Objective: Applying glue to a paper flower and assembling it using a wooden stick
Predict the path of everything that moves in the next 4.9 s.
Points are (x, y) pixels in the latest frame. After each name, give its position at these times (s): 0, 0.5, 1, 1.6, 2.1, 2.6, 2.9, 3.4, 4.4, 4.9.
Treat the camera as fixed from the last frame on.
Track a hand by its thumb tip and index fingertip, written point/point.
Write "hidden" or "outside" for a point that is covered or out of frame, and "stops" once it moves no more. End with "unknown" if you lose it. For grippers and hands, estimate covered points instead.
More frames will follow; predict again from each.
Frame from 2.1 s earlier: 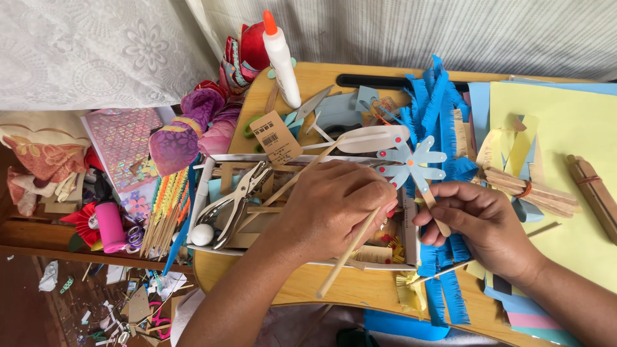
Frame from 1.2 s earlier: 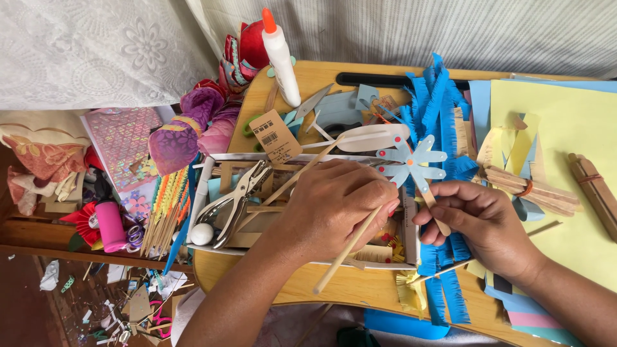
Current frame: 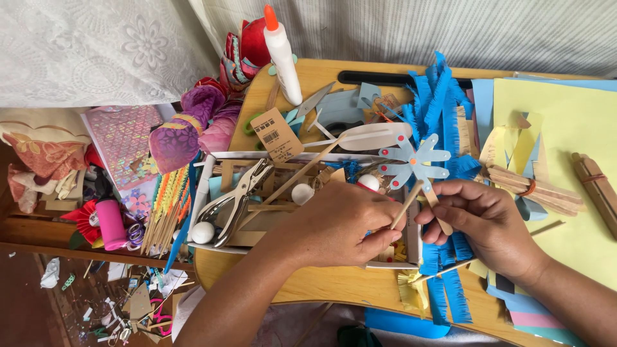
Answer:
long wooden skewer: (405, 207) (328, 213) (359, 232) (358, 233) (390, 202) (372, 197) (317, 217) (339, 227) (347, 223) (386, 198)
left hand: (393, 233)/(387, 237) (407, 198)/(409, 193) (416, 203)/(416, 203) (416, 203)/(417, 203) (396, 232)/(396, 232) (402, 224)/(395, 229) (406, 198)/(409, 185) (418, 201)/(423, 198) (419, 197)/(422, 193) (396, 231)/(398, 232)
right hand: (440, 208)/(426, 193) (438, 213)/(425, 192) (436, 213)/(423, 192) (438, 214)/(423, 192) (437, 215)/(426, 193) (437, 216)/(425, 193) (435, 224)/(422, 194) (436, 224)/(432, 184) stops

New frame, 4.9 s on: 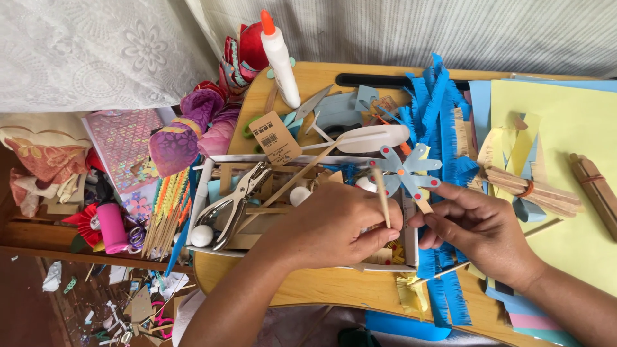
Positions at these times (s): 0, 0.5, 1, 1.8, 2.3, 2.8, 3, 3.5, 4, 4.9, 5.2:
blue paper flower on a craft stick: (405, 175) (405, 176) (418, 179) (420, 180) (419, 180) (405, 177) stops
long wooden skewer: (383, 200) (383, 200) (329, 215) (342, 213) (341, 214) (329, 183) (370, 194) (395, 212) (366, 191) (398, 206) (288, 196)
left hand: (393, 233)/(395, 234) (393, 229)/(392, 231) (408, 191)/(413, 181) (411, 187)/(414, 178) (412, 186)/(415, 177) (401, 211)/(405, 218) (395, 230)/(393, 234) (397, 240)/(394, 245) (393, 233)/(393, 238) (394, 240)/(394, 245) (379, 181)/(384, 170)
right hand: (434, 226)/(427, 182) (434, 225)/(428, 183) (434, 227)/(435, 169) (431, 228)/(432, 167) (432, 228)/(433, 166) (433, 226)/(434, 166) (433, 227)/(433, 167) (432, 225)/(431, 167) (433, 227)/(431, 171) (433, 225)/(430, 172) (432, 226)/(426, 180)

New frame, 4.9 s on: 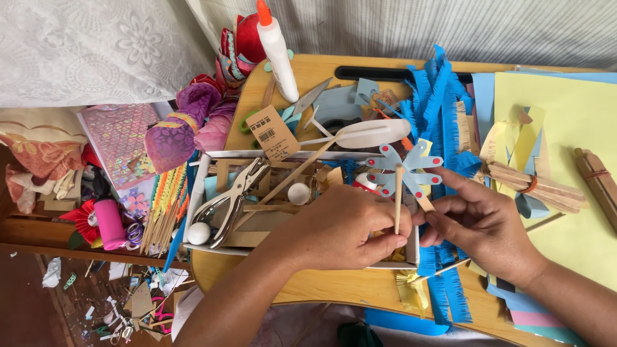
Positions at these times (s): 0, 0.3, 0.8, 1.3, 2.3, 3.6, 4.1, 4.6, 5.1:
long wooden skewer: (398, 202) (286, 193) (320, 216) (316, 213) (382, 196) (319, 208) (322, 208) (308, 202) (360, 189)
left hand: (394, 237)/(394, 242) (379, 178)/(385, 166) (394, 173)/(399, 166) (394, 173)/(397, 165) (395, 233)/(398, 238) (395, 170)/(397, 162) (394, 170)/(400, 163) (394, 174)/(395, 159) (397, 135)/(405, 136)
right hand: (434, 221)/(431, 168) (433, 222)/(427, 175) (433, 223)/(428, 181) (433, 222)/(429, 181) (434, 222)/(427, 182) (433, 223)/(424, 186) (433, 221)/(424, 187) stops

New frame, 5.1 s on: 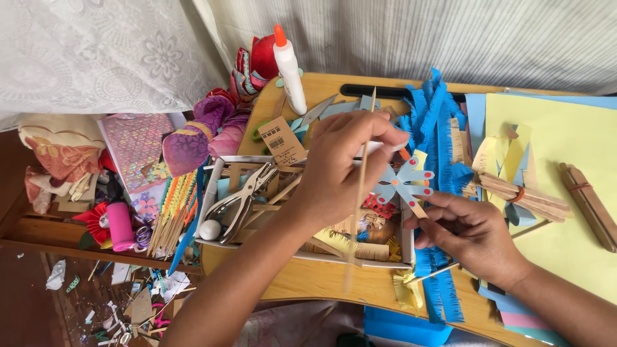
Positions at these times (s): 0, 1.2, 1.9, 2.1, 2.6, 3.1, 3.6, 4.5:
blue paper flower on a craft stick: (400, 183) (414, 185) (398, 183) (402, 176) (412, 169) (425, 168) (426, 169) (411, 168)
long wooden skewer: (361, 188) (389, 186) (363, 172) (323, 161) (360, 209) (403, 224) (397, 222) (348, 203)
left hand: (394, 142)/(400, 143) (407, 164)/(406, 158) (401, 145)/(404, 137) (365, 116)/(381, 121) (396, 167)/(396, 165) (411, 205)/(416, 203) (411, 205)/(420, 198) (380, 178)/(383, 181)
right hand: (426, 227)/(417, 197) (422, 229)/(417, 196) (426, 227)/(417, 195) (429, 220)/(418, 191) (433, 216)/(427, 180) (431, 221)/(422, 181) (429, 222)/(423, 180) (434, 214)/(422, 188)

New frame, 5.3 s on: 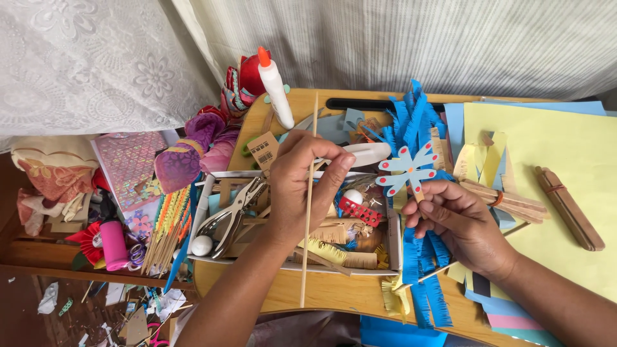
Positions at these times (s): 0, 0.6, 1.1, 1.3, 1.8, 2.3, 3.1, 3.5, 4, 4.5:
blue paper flower on a craft stick: (411, 173) (415, 168) (432, 156) (434, 152) (442, 146) (443, 149) (430, 148) (437, 137) (440, 136) (430, 145)
long wooden skewer: (309, 198) (309, 196) (297, 194) (321, 196) (384, 213) (373, 208) (365, 204) stops
left hand: (348, 156)/(341, 163) (329, 164)/(346, 130) (319, 154)/(338, 122) (330, 149)/(343, 126) (351, 165)/(347, 168) (341, 175)/(337, 188) (307, 118)/(305, 88) (255, 78)/(229, 55) (305, 92)/(240, 79) (295, 104)/(274, 104)
right hand: (425, 207)/(416, 194) (431, 201)/(419, 188) (442, 192)/(422, 175) (443, 190)/(422, 174) (444, 187)/(425, 170) (441, 192)/(428, 174) (442, 188)/(438, 169) (453, 182)/(438, 162) (451, 183)/(431, 165) (445, 186)/(426, 175)

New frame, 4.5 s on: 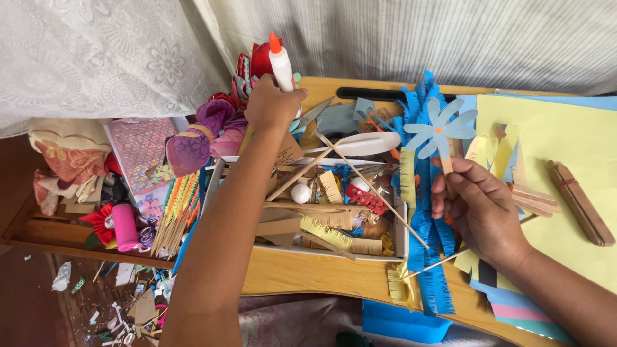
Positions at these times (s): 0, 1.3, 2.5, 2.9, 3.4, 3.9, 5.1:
blue paper flower on a craft stick: (440, 134) (419, 143) (394, 165) stops
white glue bottle with orange cap: (282, 72) (311, 67) (322, 77) (321, 80) (325, 83) (326, 84) (338, 85)
left hand: (305, 91)/(285, 90) (295, 77)/(278, 53) (341, 93)/(312, 58) (339, 93)/(312, 61) (343, 95)/(316, 65) (344, 96)/(317, 65) (358, 105)/(325, 69)
right hand: (453, 175)/(434, 164) (445, 182)/(430, 174) (433, 194)/(420, 186) stops

